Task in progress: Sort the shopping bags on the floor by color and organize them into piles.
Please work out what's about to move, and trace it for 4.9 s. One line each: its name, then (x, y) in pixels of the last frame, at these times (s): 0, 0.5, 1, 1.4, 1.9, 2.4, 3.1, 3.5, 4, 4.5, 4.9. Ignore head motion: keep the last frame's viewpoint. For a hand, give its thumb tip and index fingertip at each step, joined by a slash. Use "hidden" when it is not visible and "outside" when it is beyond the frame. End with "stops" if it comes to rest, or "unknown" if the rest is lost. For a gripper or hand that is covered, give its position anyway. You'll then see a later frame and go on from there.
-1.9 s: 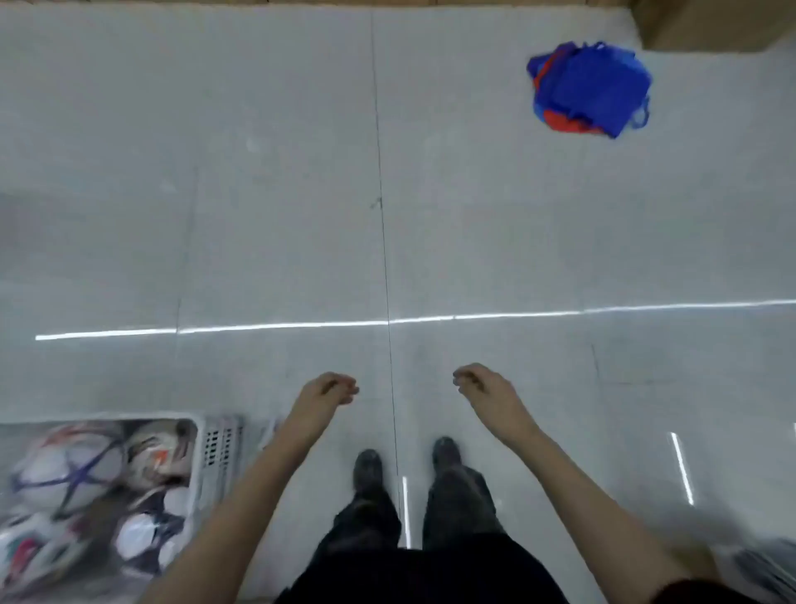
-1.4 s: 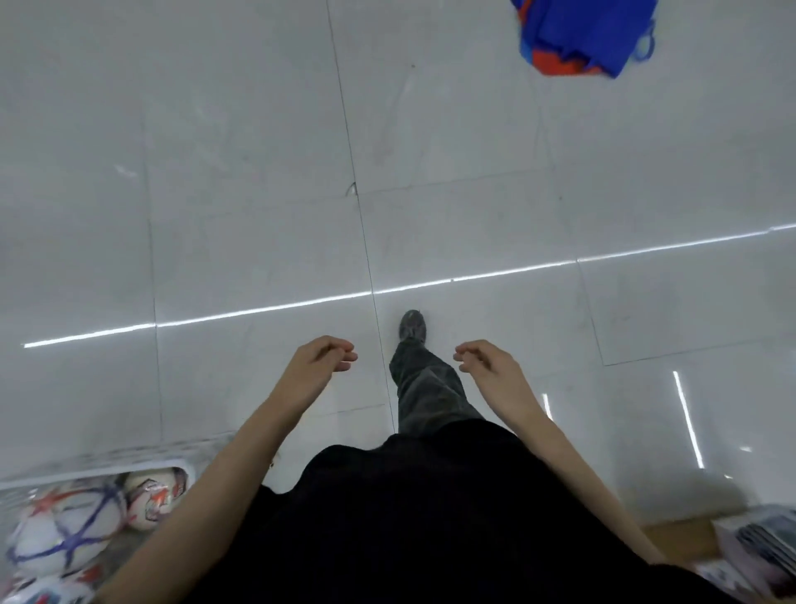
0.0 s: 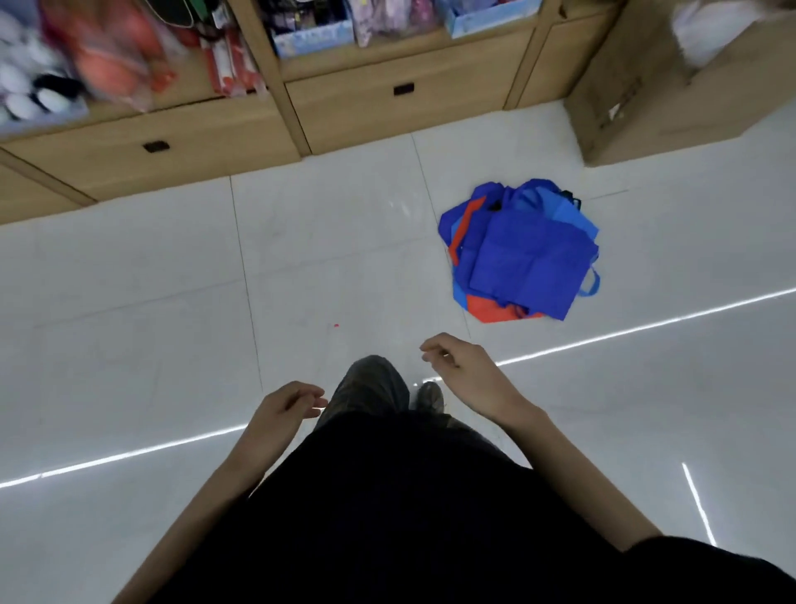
dark blue shopping bag: (532, 262) (532, 262) (532, 262) (532, 262) (532, 262) (523, 258) (511, 254) (507, 253) (489, 268) (458, 298) (445, 321)
dark blue shopping bag: hidden hidden hidden hidden (450, 264) (450, 264) (450, 264) (450, 264) (450, 264) (450, 264) (503, 278)
left hand: (308, 395)/(325, 396) (422, 101)/(433, 105) outside (529, 16)/(536, 16) (541, 183)/(541, 187) (532, 225)/(538, 223) (517, 228)/(518, 227) (523, 228)/(529, 225) (506, 251)/(523, 255) (488, 268)/(507, 274) (485, 287)/(502, 297)
right hand: (431, 357)/(420, 354) (517, 179)/(508, 175) (543, 16)/(534, 18) (566, 58)/(557, 64) (519, 218)/(517, 218) (512, 277)/(510, 295) (499, 283)/(488, 308) (483, 296)/(475, 290) (492, 254)/(500, 268) (468, 286)/(469, 303) (454, 312)/(449, 326)

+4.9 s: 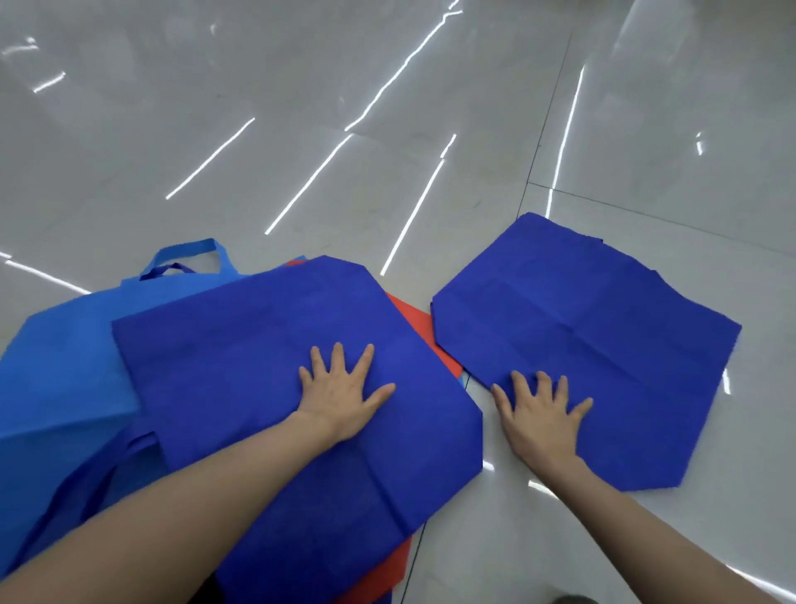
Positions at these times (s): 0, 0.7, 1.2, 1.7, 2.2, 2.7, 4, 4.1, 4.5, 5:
dark blue shopping bag: (587, 346) (524, 263) stops
dark blue shopping bag: (305, 405) (353, 422) (402, 372) (528, 324) (583, 309) (639, 313) (653, 264) stops
red shopping bag with black handles: (420, 330) (420, 330) (420, 330) (420, 330) (420, 330) (420, 330) (404, 270) (404, 258) (410, 230) (435, 220)
light blue shopping bag: (68, 386) (68, 386) (68, 386) (68, 386) (68, 386) (68, 386) (68, 386) (68, 386) (68, 386) (167, 412)
left hand: (392, 383)/(369, 340) (416, 444)/(398, 398) (360, 410)/(336, 377) (469, 421)/(439, 365) (462, 387)/(431, 339) (473, 394)/(445, 342) (348, 367)/(329, 330) (348, 361)/(327, 324) (346, 364)/(326, 345) (283, 361)/(264, 334)
right hand: (497, 386)/(514, 370) (468, 352)/(485, 359) (539, 347)/(528, 353) (495, 416)/(490, 374) (503, 391)/(523, 353) (567, 373)/(549, 337) (437, 328)/(433, 350) (445, 326)/(445, 325) (393, 308)/(396, 285) (370, 324)/(367, 314)

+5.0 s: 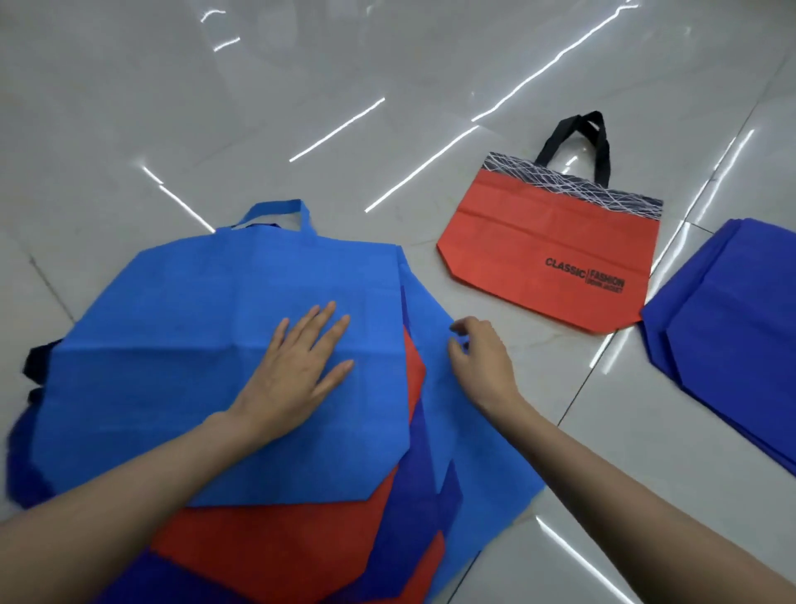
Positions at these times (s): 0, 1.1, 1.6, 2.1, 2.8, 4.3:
light blue shopping bag: (236, 367) (509, 488) outside outside stops
red shopping bag with black handles: (286, 548) (286, 548) (286, 548) (223, 447) (300, 441) (556, 235)
dark blue shopping bag: hidden hidden hidden (358, 321) (358, 321) (254, 454)
left hand: (354, 357)/(342, 320) (368, 379)/(352, 343) (621, 469)/(629, 437) (412, 417)/(342, 354) (416, 447)/(400, 375) (317, 423)/(293, 354)
right hand: (453, 340)/(452, 328) (665, 435)/(671, 443) (730, 592)/outside (602, 486)/(618, 482) (440, 394)/(452, 399) (408, 379)/(436, 367)

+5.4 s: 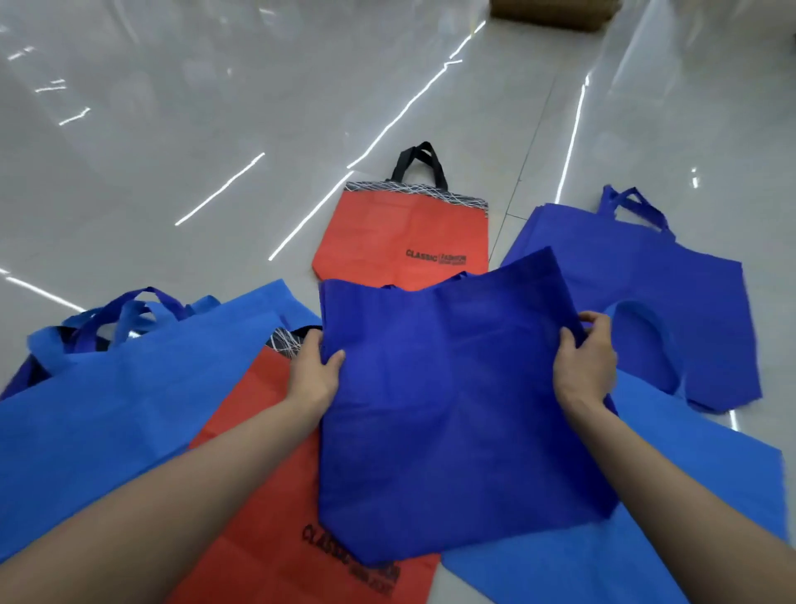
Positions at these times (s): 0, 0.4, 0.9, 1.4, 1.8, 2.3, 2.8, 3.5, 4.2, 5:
dark blue shopping bag: (460, 411) (570, 382) (618, 323) (618, 276) stops
red shopping bag with black handles: (280, 498) (280, 498) (280, 498) (316, 493) (351, 414) (393, 271) (407, 227) stops
light blue shopping bag: (99, 423) (99, 423) (99, 423) (99, 423) (99, 423) (99, 423) (99, 423) (208, 457) (506, 471) (623, 498)
left hand: (341, 350)/(338, 341) (449, 312)/(416, 279) (356, 402)/(333, 347) (269, 357)/(266, 365) (267, 285)/(266, 285) (378, 357)/(374, 327) (325, 401)/(297, 361) (274, 437)/(256, 384) (372, 417)/(360, 404) (359, 426)/(303, 399)
right hand: (574, 327)/(584, 317) (493, 377)/(505, 346) (533, 384)/(532, 386) (477, 367)/(486, 350) (461, 372)/(457, 368) (435, 295)/(440, 270) (400, 315)/(405, 306) (375, 378)/(370, 384) (629, 474)/(659, 444) (474, 458)/(490, 428)

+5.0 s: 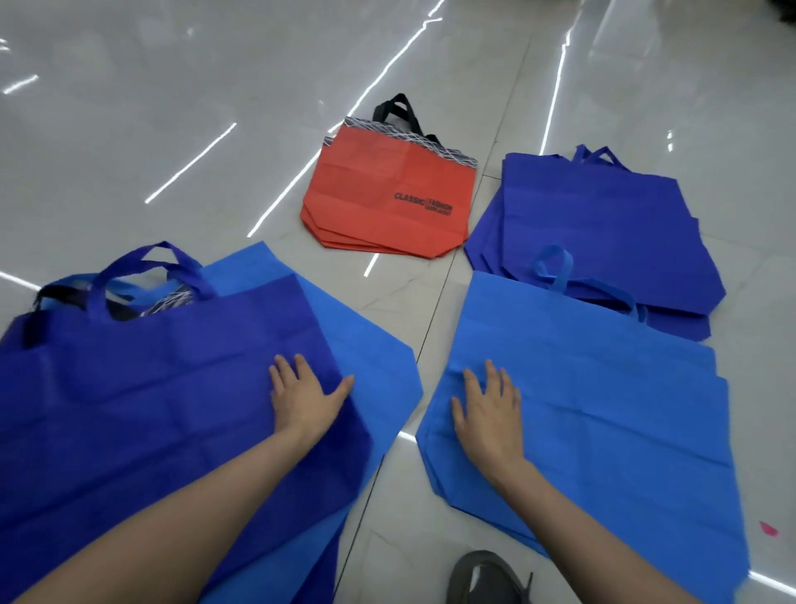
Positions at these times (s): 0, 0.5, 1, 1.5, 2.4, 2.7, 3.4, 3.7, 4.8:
light blue shopping bag: (585, 417) (526, 358) stops
dark blue shopping bag: (174, 430) (252, 424) (483, 288) (566, 259) (544, 218) stops
red shopping bag with black handles: (172, 300) (172, 300) (172, 300) (172, 300) (221, 418) (220, 437) (378, 229) (381, 227) (395, 210)
dark blue shopping bag: hidden (13, 445) (13, 445) (13, 445) (13, 445) (13, 445) (13, 445) (13, 445) (238, 402)
left hand: (348, 373)/(293, 352) (306, 377)/(269, 339) (386, 335)/(357, 297) (426, 320)/(425, 318) (284, 369)/(281, 352) (234, 381)/(166, 376) (307, 345)/(268, 308) (263, 347)/(213, 329) (141, 373)/(79, 381)
right hand: (455, 396)/(469, 370) (385, 352)/(384, 352) (597, 271)/(622, 260) (460, 352)/(476, 320) (365, 340)/(354, 328) (310, 359)/(318, 348) (430, 222)/(456, 197) (382, 316)/(371, 303) (372, 324)/(361, 310)

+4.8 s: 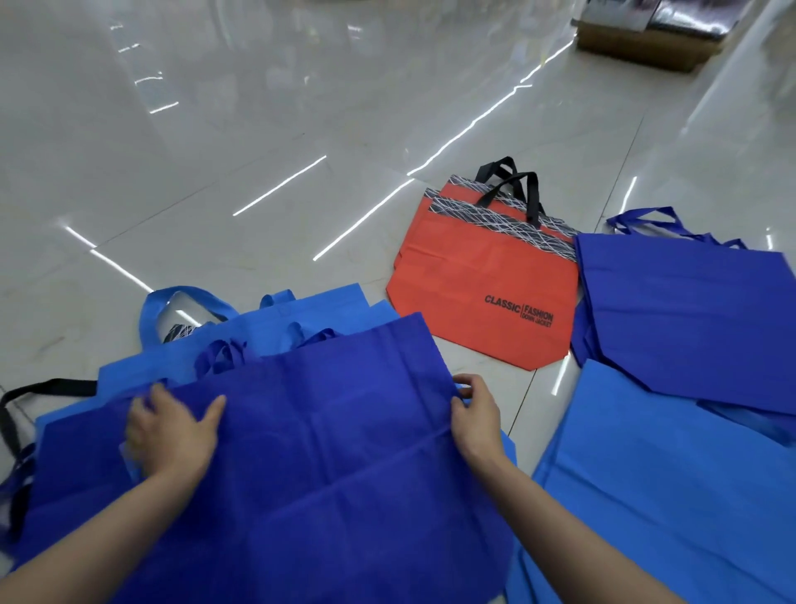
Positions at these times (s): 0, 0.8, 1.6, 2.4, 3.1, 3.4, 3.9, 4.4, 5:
dark blue shopping bag: (323, 473) (298, 456) (654, 433) outside (788, 308) (659, 303) stops
light blue shopping bag: (367, 320) (367, 320) (367, 320) (367, 320) (367, 320) (358, 425) (334, 438) (330, 443) (653, 513)
left hand: (221, 402)/(164, 397) (156, 369)/(148, 383) (416, 263)/(415, 257) (610, 324)/(617, 308) (546, 383)/(517, 350) (425, 417)/(376, 380) (258, 417)/(199, 402) (165, 439)/(165, 454) (486, 425)/(496, 423)
right hand: (461, 398)/(450, 379) (460, 353)/(462, 340) (761, 381)/(785, 372) outside (643, 367)/(666, 340) (538, 387)/(537, 375) (467, 404)/(464, 399) (449, 404)/(452, 374) outside

